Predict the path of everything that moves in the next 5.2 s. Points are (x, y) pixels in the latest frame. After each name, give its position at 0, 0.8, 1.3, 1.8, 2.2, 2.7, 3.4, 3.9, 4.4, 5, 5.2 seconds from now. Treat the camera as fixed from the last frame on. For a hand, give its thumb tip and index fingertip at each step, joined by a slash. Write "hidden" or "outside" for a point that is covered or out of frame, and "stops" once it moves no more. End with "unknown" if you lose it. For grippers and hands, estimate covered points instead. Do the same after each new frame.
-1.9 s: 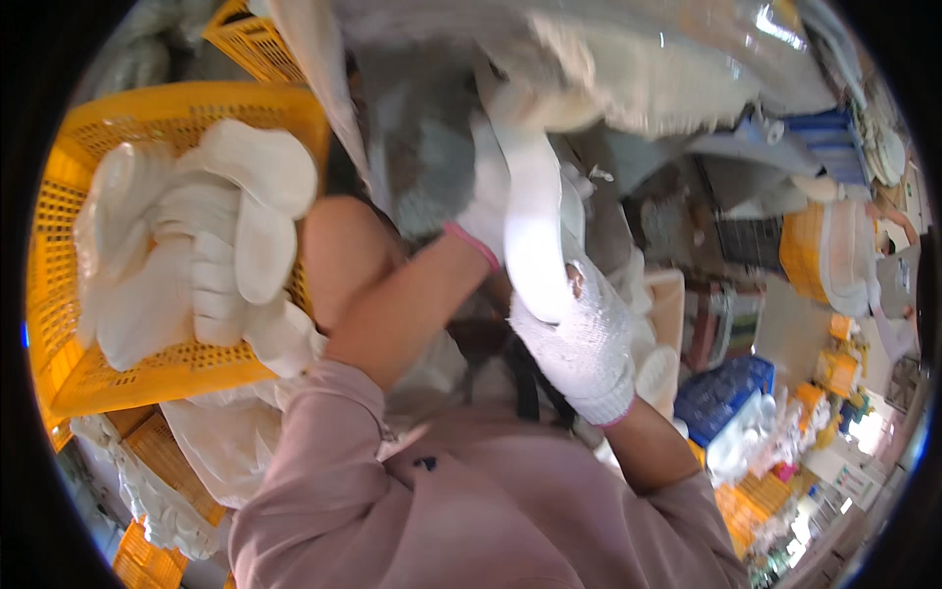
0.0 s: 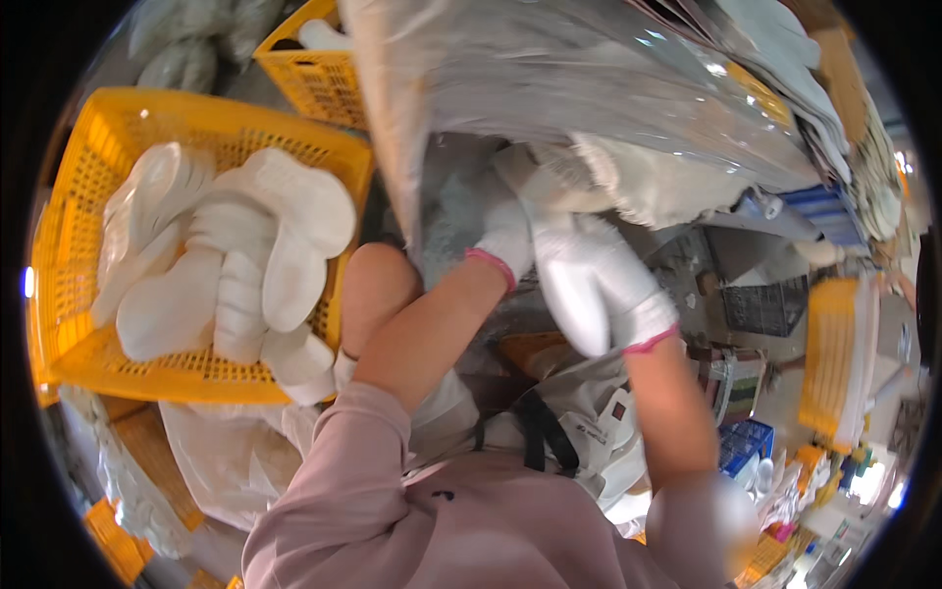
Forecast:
white shoe sole: (562, 265) (562, 313) (564, 306) (559, 316) (545, 315) hidden hidden hidden hidden hidden hidden
white shoe sole: (302, 196) (302, 196) (302, 196) (302, 196) (302, 196) (293, 201) (581, 318) (575, 219) (662, 242) (598, 172) (586, 216)
left hand: (556, 205)/(553, 196) (506, 185)/(537, 188) (518, 196)/(549, 200) (507, 202)/(556, 208) (495, 210)/(524, 202) (311, 214)/(301, 212) (546, 296)/(554, 282) (533, 199)/(521, 198) (623, 197)/(615, 194) (548, 200)/(550, 205) (546, 222)/(561, 229)
right hand: (530, 269)/(520, 240) (595, 337)/(584, 318) (580, 339)/(586, 305) (578, 364)/(570, 336) (549, 374)/(579, 337) (643, 436)/(661, 423) (641, 386)/(640, 363) (651, 220)/(648, 211) (667, 267)/(689, 241) (597, 270)/(618, 241) (588, 313)/(589, 296)

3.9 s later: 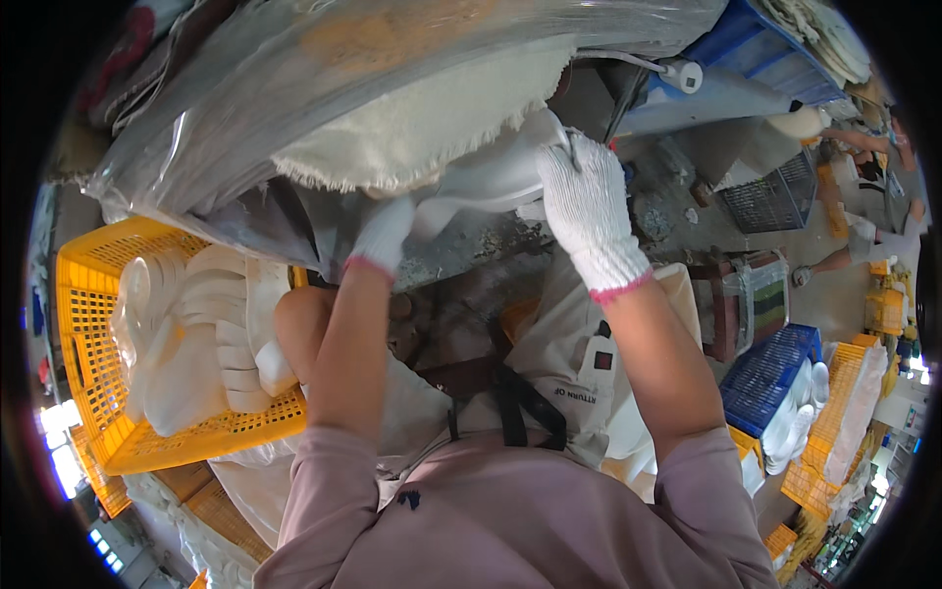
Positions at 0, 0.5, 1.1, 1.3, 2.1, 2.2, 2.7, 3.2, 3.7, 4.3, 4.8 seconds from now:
white shoe sole: (478, 184) (576, 172) (482, 127) (485, 177) (462, 220) (495, 295) (466, 271) (450, 225) (435, 218) (460, 248) (496, 274)
left hand: (439, 180)/(437, 181) (519, 141)/(519, 141) (461, 173)/(473, 175) (461, 197)/(485, 196) (423, 180)/(456, 172) (430, 175)/(470, 172) (439, 187)/(486, 186) (422, 182)/(455, 178) (420, 191)/(449, 177) (403, 158)/(448, 151) (398, 184)/(429, 170)
right hand: (544, 155)/(544, 146) (572, 202)/(602, 160) (481, 236)/(497, 196) (504, 282)/(501, 262) (416, 237)/(441, 213) (425, 289)/(437, 230) (463, 339)/(471, 298) (419, 263)/(443, 219) (410, 255)/(434, 204) (416, 293)/(414, 254) (511, 312)/(534, 277)

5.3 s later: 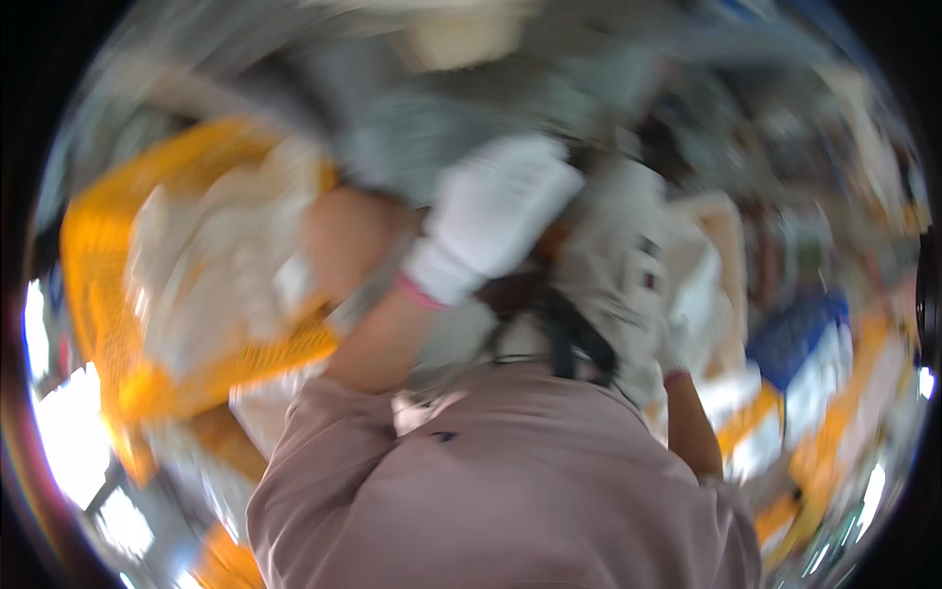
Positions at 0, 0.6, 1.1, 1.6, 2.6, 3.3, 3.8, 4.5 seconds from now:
white shoe sole: (262, 290) (222, 310) (602, 188) (516, 93) (567, 78) (506, 112) (508, 161) (497, 107)
left hand: (549, 196)/(560, 175) (154, 342)/(149, 314) (577, 137)/(588, 141) (481, 99)/(471, 91) (549, 64)/(570, 57) (472, 67)/(494, 69) (423, 55)/(494, 44) (483, 68)/(544, 60)
right hand: (668, 310)/(680, 314) (576, 300)/(589, 220) (670, 302)/(677, 268) (594, 35)/(597, 49) (598, 161)/(598, 102) (506, 141)/(507, 126) (466, 130)/(460, 116) (496, 148)/(506, 115)

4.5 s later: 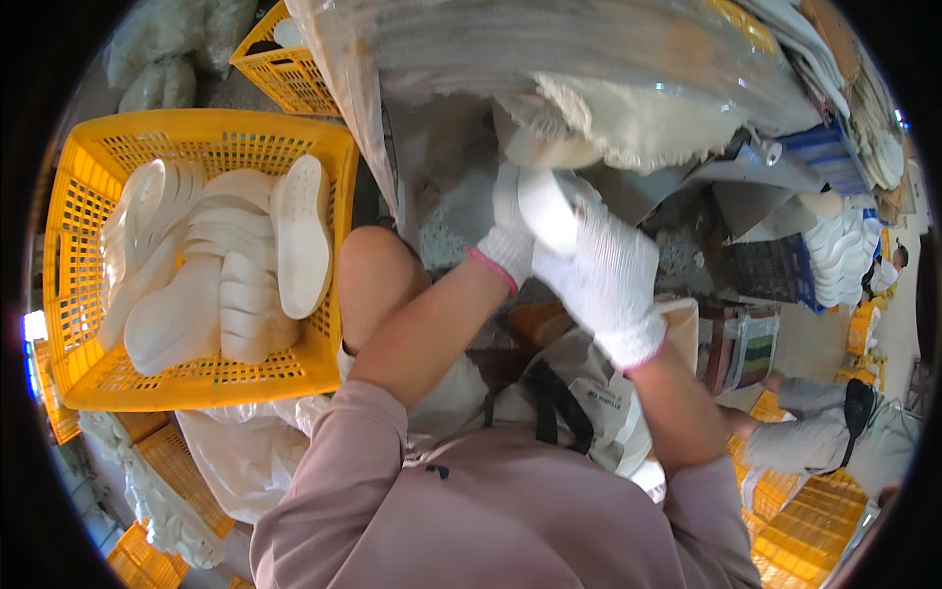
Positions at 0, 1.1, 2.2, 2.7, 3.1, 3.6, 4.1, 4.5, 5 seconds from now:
white shoe sole: (548, 211) (565, 286) (642, 319) hidden hidden hidden hidden hidden hidden
white shoe sole: hidden hidden (699, 467) (662, 470) (617, 464) (617, 476) (643, 480) (643, 480) hidden
left hand: (537, 166)/(586, 171) (495, 157)/(535, 161) (530, 222)/(538, 235) (394, 195)/(405, 188) (444, 233)/(432, 219) (430, 231)/(419, 217) (433, 235)/(421, 223) (450, 242)/(440, 229) (331, 257)/(319, 242)
right hand: (545, 250)/(561, 224) (527, 241)/(521, 210) (635, 400)/(653, 379) (658, 473)/(666, 472) (629, 449)/(642, 451) (650, 440)/(657, 448) (613, 443)/(647, 431) (585, 436)/(622, 415) (595, 402)/(610, 384)

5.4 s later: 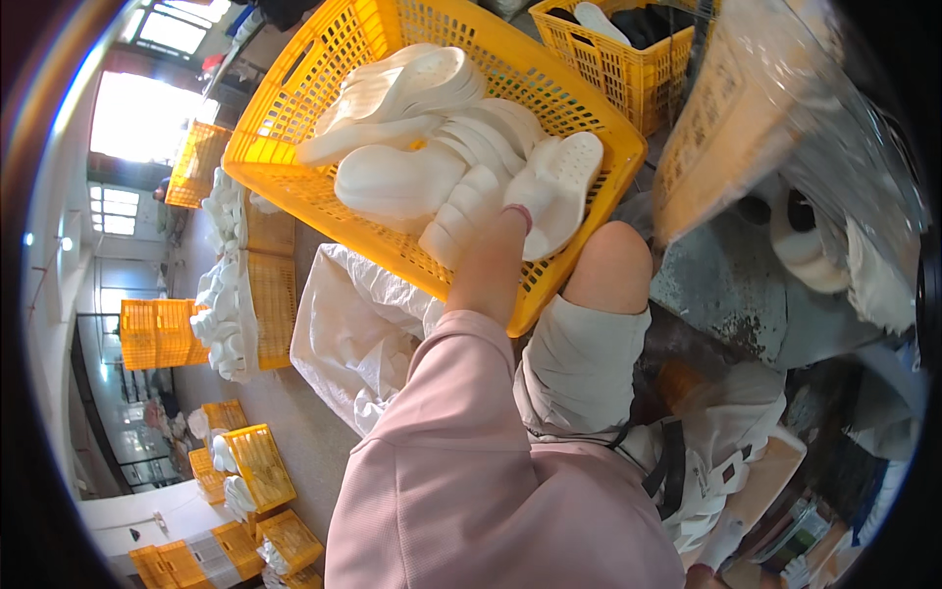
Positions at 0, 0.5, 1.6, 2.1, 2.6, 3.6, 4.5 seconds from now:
white shoe sole: (559, 194) (476, 229) (793, 356) (777, 298) (796, 344) (743, 341) (760, 294)
left hand: (550, 183)/(540, 180) (522, 250)/(542, 234) (794, 326)/(791, 313) (761, 281)/(743, 259) (791, 300)/(799, 319) (758, 229)/(789, 267) (757, 256)/(775, 275)
right hand: (721, 512)/(724, 516) (703, 431)/(730, 403) (819, 347)/(825, 334) (841, 309)/(836, 313) (770, 402)/(781, 366) (740, 335)/(764, 290) (744, 322)/(770, 303)

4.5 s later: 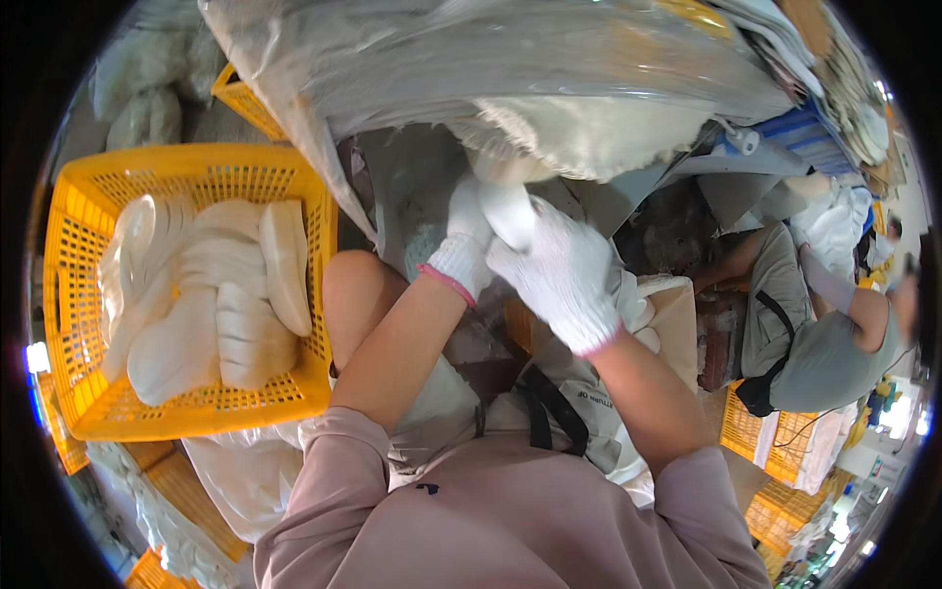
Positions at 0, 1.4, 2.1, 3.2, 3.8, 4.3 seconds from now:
white shoe sole: (508, 211) (523, 270) (549, 283) (574, 299) (671, 350) (575, 301)
left hand: (491, 175)/(521, 178) (542, 192)/(534, 185) (473, 194)/(510, 181) (510, 193)/(541, 188) (357, 276)/(344, 250) (505, 182)/(531, 169)
right hand: (503, 252)/(520, 213) (488, 297)/(492, 252) (563, 328)/(565, 292) (602, 365)/(621, 323) (640, 377)/(650, 357) (586, 357)/(617, 312)

